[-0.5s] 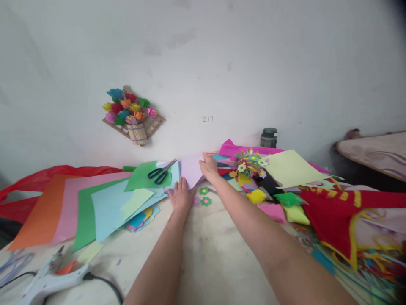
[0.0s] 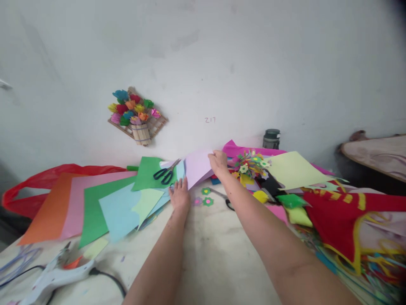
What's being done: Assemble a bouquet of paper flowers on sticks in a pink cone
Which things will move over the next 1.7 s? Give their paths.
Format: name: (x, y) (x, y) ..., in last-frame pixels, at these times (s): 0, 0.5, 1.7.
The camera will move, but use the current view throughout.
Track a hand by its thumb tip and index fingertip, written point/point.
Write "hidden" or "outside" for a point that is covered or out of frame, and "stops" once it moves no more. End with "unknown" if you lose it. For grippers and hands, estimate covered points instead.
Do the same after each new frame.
left hand: (182, 191)/(185, 178) (183, 191)/(185, 178) (174, 188)/(174, 181)

